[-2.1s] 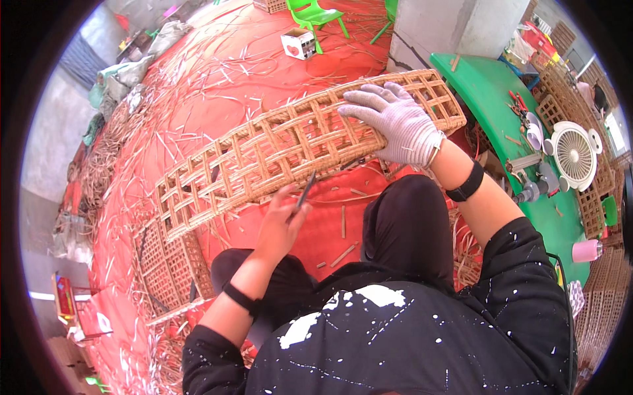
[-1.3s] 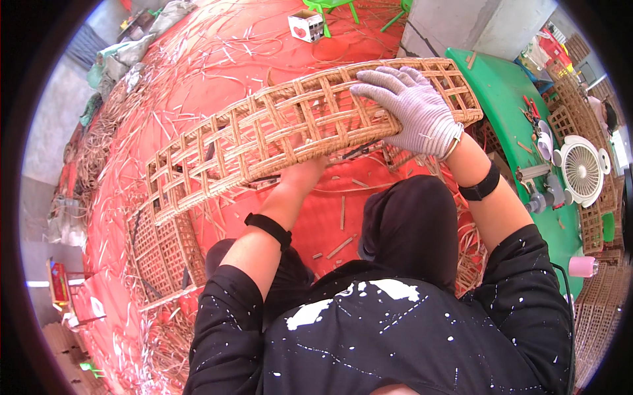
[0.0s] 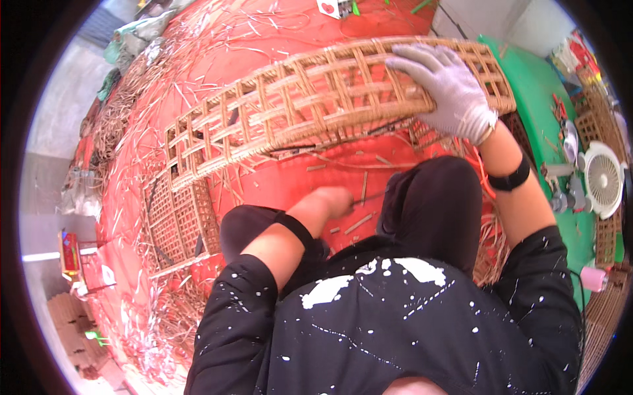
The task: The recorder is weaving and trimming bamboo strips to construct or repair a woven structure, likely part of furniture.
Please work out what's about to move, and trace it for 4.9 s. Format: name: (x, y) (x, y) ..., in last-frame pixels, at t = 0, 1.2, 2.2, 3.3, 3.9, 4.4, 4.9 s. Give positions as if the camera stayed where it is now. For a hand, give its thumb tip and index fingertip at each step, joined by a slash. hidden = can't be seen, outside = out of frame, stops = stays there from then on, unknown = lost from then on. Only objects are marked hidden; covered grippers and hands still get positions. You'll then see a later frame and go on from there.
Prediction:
woven bamboo basket: (321, 97) (365, 99) (298, 81) (348, 98) (336, 95) (340, 100) (336, 101)
pointed metal weaving knife: (358, 201) (281, 140) (230, 177) hidden hidden (238, 64) (250, 54)
yellow-handled cutting pliers: (566, 294) (566, 294) (566, 294) (566, 294) (566, 294) (577, 280) (501, 207)
left hand: (357, 207)/(349, 204) (273, 163)/(256, 125) (240, 195)/(226, 185) (218, 86)/(222, 68) (214, 84)/(219, 68) (231, 78)/(231, 61) (235, 75)/(235, 58)
right hand: (415, 99)/(391, 57) (455, 145)/(468, 137) (320, 34)/(331, 11) (575, 187)/(567, 186) (553, 281)/(560, 291) (571, 276)/(571, 285) (503, 217)/(479, 187)

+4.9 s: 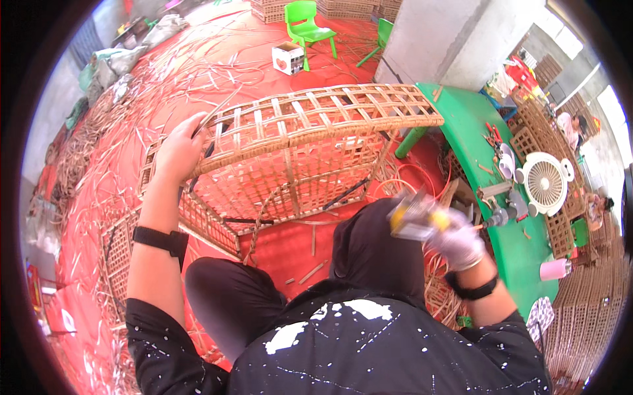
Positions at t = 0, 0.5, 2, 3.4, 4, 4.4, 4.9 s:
woven bamboo basket: (287, 158) (272, 161) (258, 161) (276, 161) (252, 165) stops
pointed metal weaving knife: (216, 111) (223, 108) (231, 109) (222, 118) (231, 112) stops
yellow-handled cutting pliers: (415, 217) (288, 317) hidden (320, 128) (314, 128) (322, 128) (315, 122)
left hand: (202, 130)/(202, 114) (211, 126)/(209, 115) (213, 130)/(211, 121) (206, 137)/(207, 122) (211, 136)/(211, 126) stops
right hand: (439, 237)/(415, 218) (343, 333)/(297, 309) (351, 134)/(350, 118) (327, 134)/(326, 109) (347, 121)/(341, 107) (351, 122)/(350, 101) (338, 127)/(337, 105)

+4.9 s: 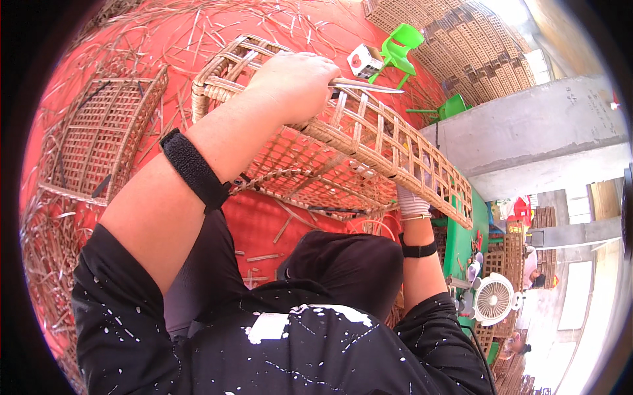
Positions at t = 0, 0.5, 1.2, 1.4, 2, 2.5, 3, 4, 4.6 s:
woven bamboo basket: (331, 143) (340, 146) (372, 192) (371, 187) (365, 189) (357, 253) (348, 266) (354, 259) (364, 267)
pointed metal weaving knife: (364, 87) (357, 88) (317, 125) (318, 119) (279, 93) (279, 153) (209, 238) (348, 235) (342, 243)
yellow-handled cutting pliers: (408, 156) (356, 235) (483, 320) (462, 333) (445, 342) stops
left hand: (325, 86)/(327, 78) (323, 87)/(329, 75) (284, 129)/(310, 110) (288, 124)/(312, 106) (289, 94)/(293, 82) (247, 164)/(264, 146) (199, 243)/(213, 222) (312, 222)/(349, 214) (314, 229)/(340, 224)
right hand: (396, 162)/(407, 146) (359, 234)/(371, 213) (473, 313)/(479, 325) (453, 329)/(458, 344) (468, 253)/(478, 244) (403, 259)/(426, 234) (376, 284)/(405, 266) (381, 275)/(404, 253) (365, 276)/(374, 255)

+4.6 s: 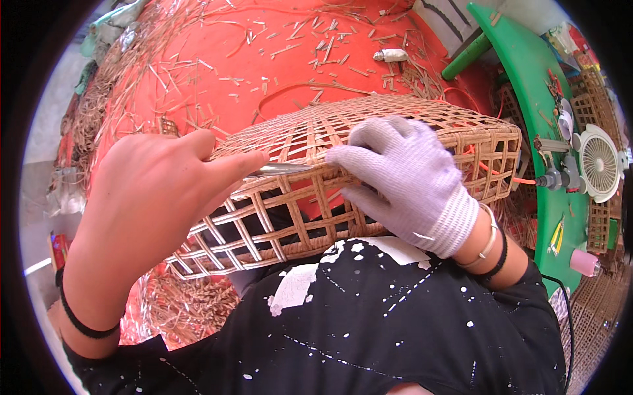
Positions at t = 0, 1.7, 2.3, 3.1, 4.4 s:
woven bamboo basket: (341, 178) (346, 166) (330, 175) (303, 175) (293, 175)
pointed metal weaving knife: (272, 170) (267, 113) (308, 31) (387, 137) (355, 125)
left hand: (219, 181)/(248, 156) (231, 140)/(247, 105) (343, 55)/(370, 37) (265, 203)/(242, 166) (261, 206)/(240, 169)
right hand: (356, 187)/(342, 156) (377, 182)/(378, 135) (363, 165)/(364, 72) (451, 139)/(419, 125) (412, 116)/(380, 109)

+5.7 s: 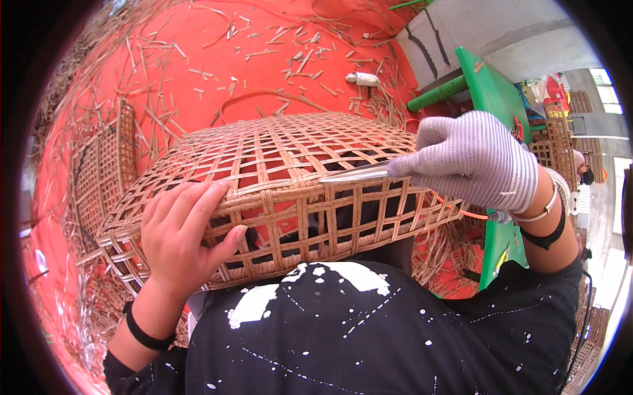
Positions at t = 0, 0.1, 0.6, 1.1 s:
pointed metal weaving knife: (371, 175) (368, 169) (368, 191) (360, 208)
right hand: (421, 182)/(402, 169) (416, 174)/(395, 162) (389, 211)/(376, 190) (378, 238)/(368, 212)

